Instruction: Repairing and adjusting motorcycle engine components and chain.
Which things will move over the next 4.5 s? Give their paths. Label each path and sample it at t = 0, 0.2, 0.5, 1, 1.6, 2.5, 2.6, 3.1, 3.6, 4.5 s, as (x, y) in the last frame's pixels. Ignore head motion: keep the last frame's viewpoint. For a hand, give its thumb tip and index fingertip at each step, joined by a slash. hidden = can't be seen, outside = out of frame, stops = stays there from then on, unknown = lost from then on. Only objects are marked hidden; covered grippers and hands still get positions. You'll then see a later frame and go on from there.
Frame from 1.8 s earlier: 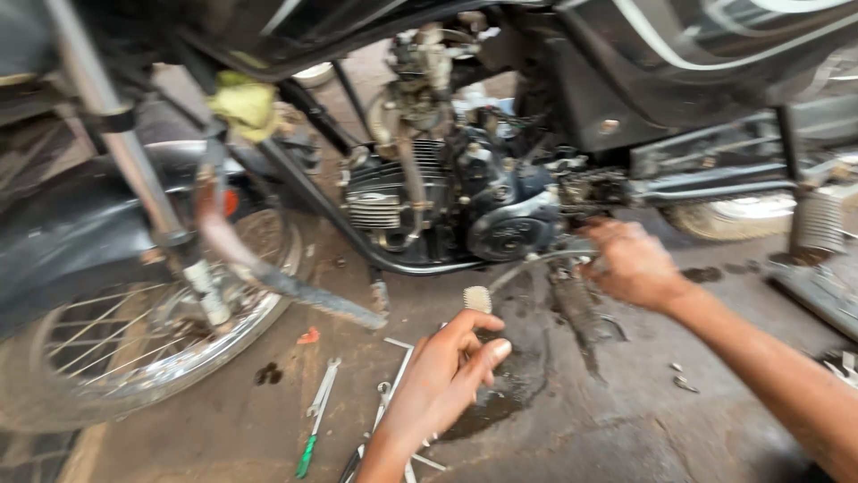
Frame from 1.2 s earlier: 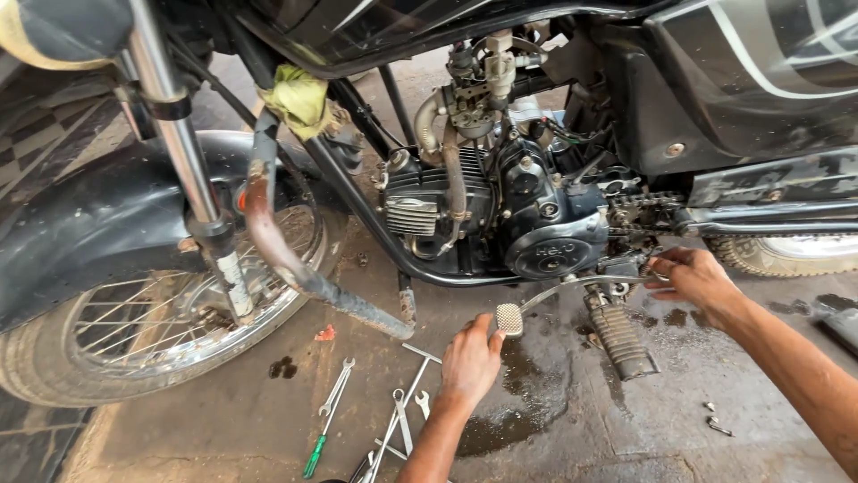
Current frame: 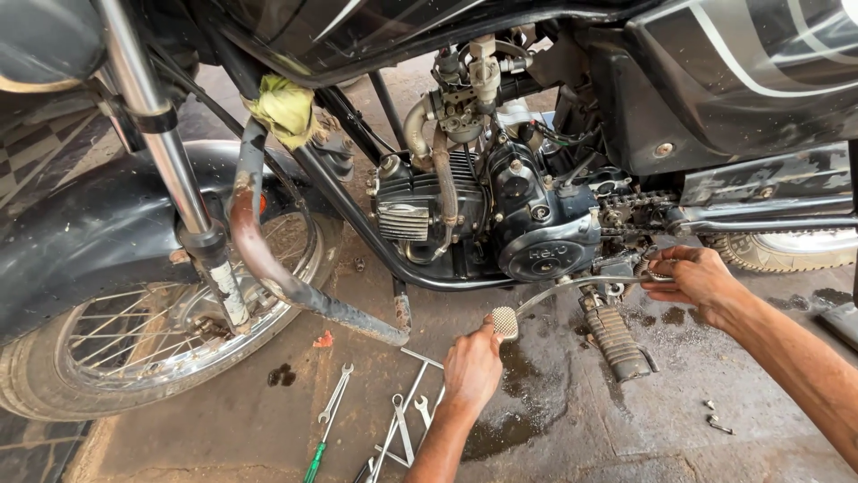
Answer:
left hand: (499, 336)/(487, 320) (503, 336)/(489, 319) (496, 326)/(484, 306) (466, 302)/(456, 283) (440, 173)/(436, 162) (437, 48)/(435, 46) (441, 50)/(436, 46) (448, 51)/(447, 43) (400, 81)/(399, 64) (411, 110)/(405, 83)
right hand: (656, 262)/(653, 258) (651, 264)/(655, 253) (650, 256)/(667, 234) (638, 277)/(646, 253) (587, 336)/(584, 307) (566, 331)/(557, 301) (565, 331)/(557, 303) (562, 335)/(555, 304) (569, 333)/(562, 298) (568, 341)/(559, 312)

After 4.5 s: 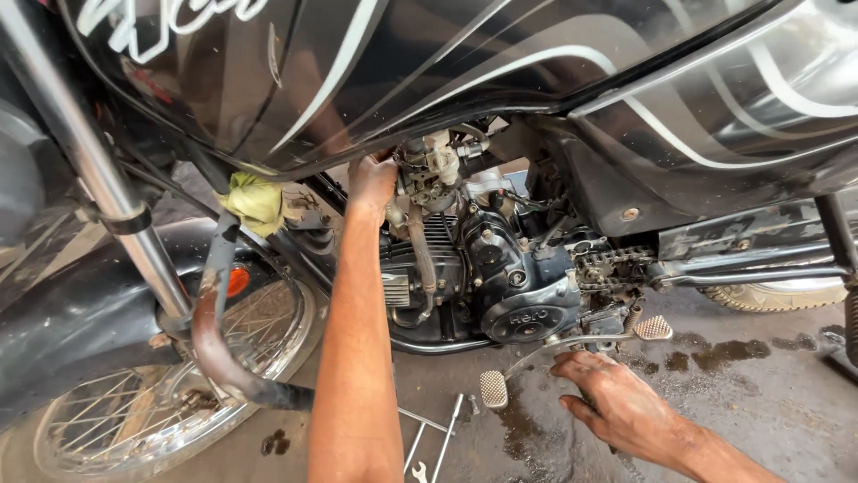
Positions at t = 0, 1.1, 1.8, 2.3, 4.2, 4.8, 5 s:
left hand: (392, 173)/(386, 148) (428, 158)/(426, 189) (451, 368)/(448, 368) (489, 409)/(481, 405) (488, 425)/(483, 408) stops
right hand: (565, 404)/(554, 372) (560, 393)/(554, 361) (585, 343)/(578, 311) (483, 139)/(474, 146) unknown

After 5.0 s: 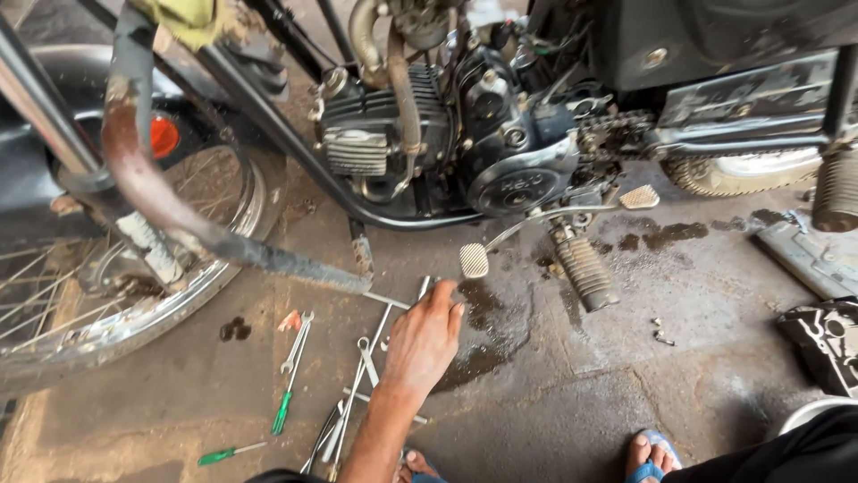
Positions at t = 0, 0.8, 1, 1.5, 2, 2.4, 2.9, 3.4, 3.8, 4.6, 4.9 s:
metal heel-toe gear shift lever: (550, 213) (538, 226) (540, 229) (534, 229) (555, 221) (549, 225) stops
left hand: (459, 305)/(452, 287) (471, 310)/(452, 268) (467, 314)/(453, 274) (444, 311)/(445, 271) (460, 309)/(457, 262) (485, 307)/(481, 258) (704, 368)/(699, 331) (774, 422)/(742, 392) (737, 414)/(730, 392) (725, 400)/(717, 370) (698, 358)/(668, 334)
right hand: (773, 196)/(777, 146) (615, 205)/(607, 210) (614, 199)/(608, 206) (609, 213)/(611, 201) (659, 212)/(672, 190) (682, 229)/(689, 203) (664, 291)/(631, 283) (718, 339)/(664, 314) (716, 338)/(661, 316) (687, 322)/(640, 313) (648, 299)/(612, 298)

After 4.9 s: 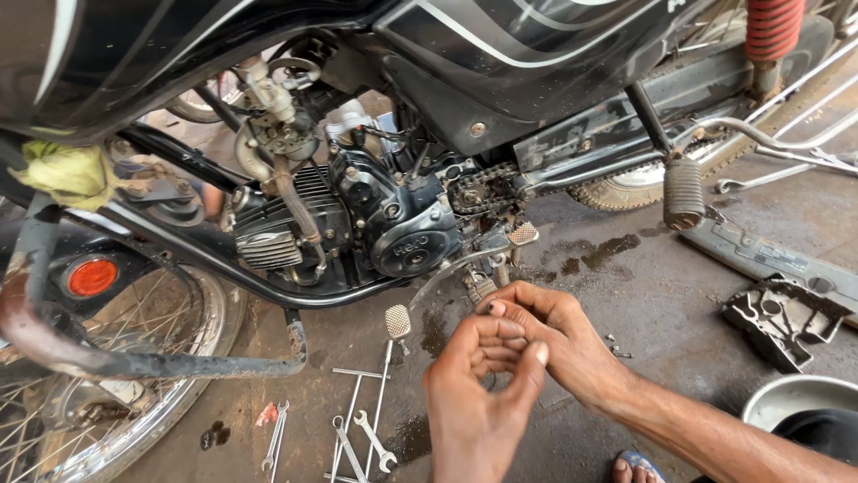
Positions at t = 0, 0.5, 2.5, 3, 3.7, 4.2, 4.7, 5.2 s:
left hand: (539, 350)/(518, 335) (395, 335)/(386, 322) (419, 340)/(390, 310) (418, 338)/(392, 308) (391, 347)/(377, 321) (399, 341)/(382, 319) stops
right hand: (500, 308)/(481, 314) (533, 277)/(536, 261) unknown

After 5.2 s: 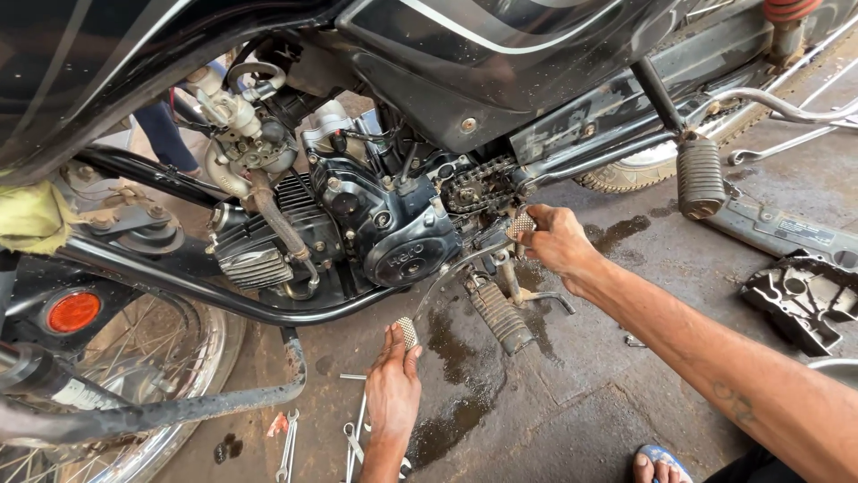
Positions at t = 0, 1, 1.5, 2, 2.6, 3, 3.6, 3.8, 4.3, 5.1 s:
metal heel-toe gear shift lever: (459, 263) (451, 272) (439, 278) (430, 285) (409, 282) (409, 282) (409, 282) (409, 282) (409, 282) (419, 290)
right hand: (521, 238)/(531, 209) (524, 243)/(529, 210) (506, 232)/(498, 216) (514, 233)/(496, 206) (493, 305)/(442, 242) (493, 319)/(424, 270) (483, 268)/(456, 284) (487, 289)/(482, 293) (483, 277)/(481, 282) (509, 239)/(513, 230)

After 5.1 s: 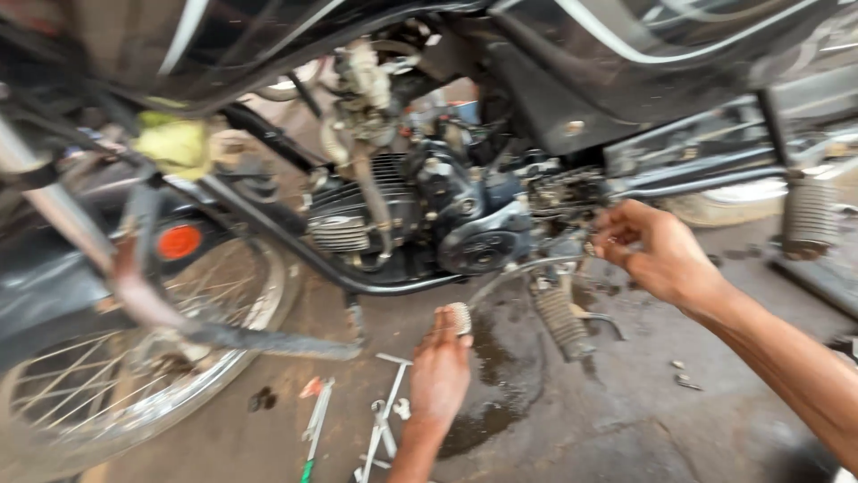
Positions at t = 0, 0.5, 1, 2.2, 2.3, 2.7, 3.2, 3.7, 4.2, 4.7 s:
left hand: (465, 337)/(444, 308) (473, 343)/(455, 314) (472, 341)/(454, 311) (483, 353)/(464, 315) stops
right hand: (597, 246)/(601, 238) (605, 250)/(610, 230) (608, 253)/(615, 233) (632, 267)/(642, 264) (634, 268)/(644, 265) (634, 269)/(647, 263) (632, 270)/(647, 266) (631, 270)/(646, 264) (628, 266)/(637, 236) (617, 269)/(622, 237)

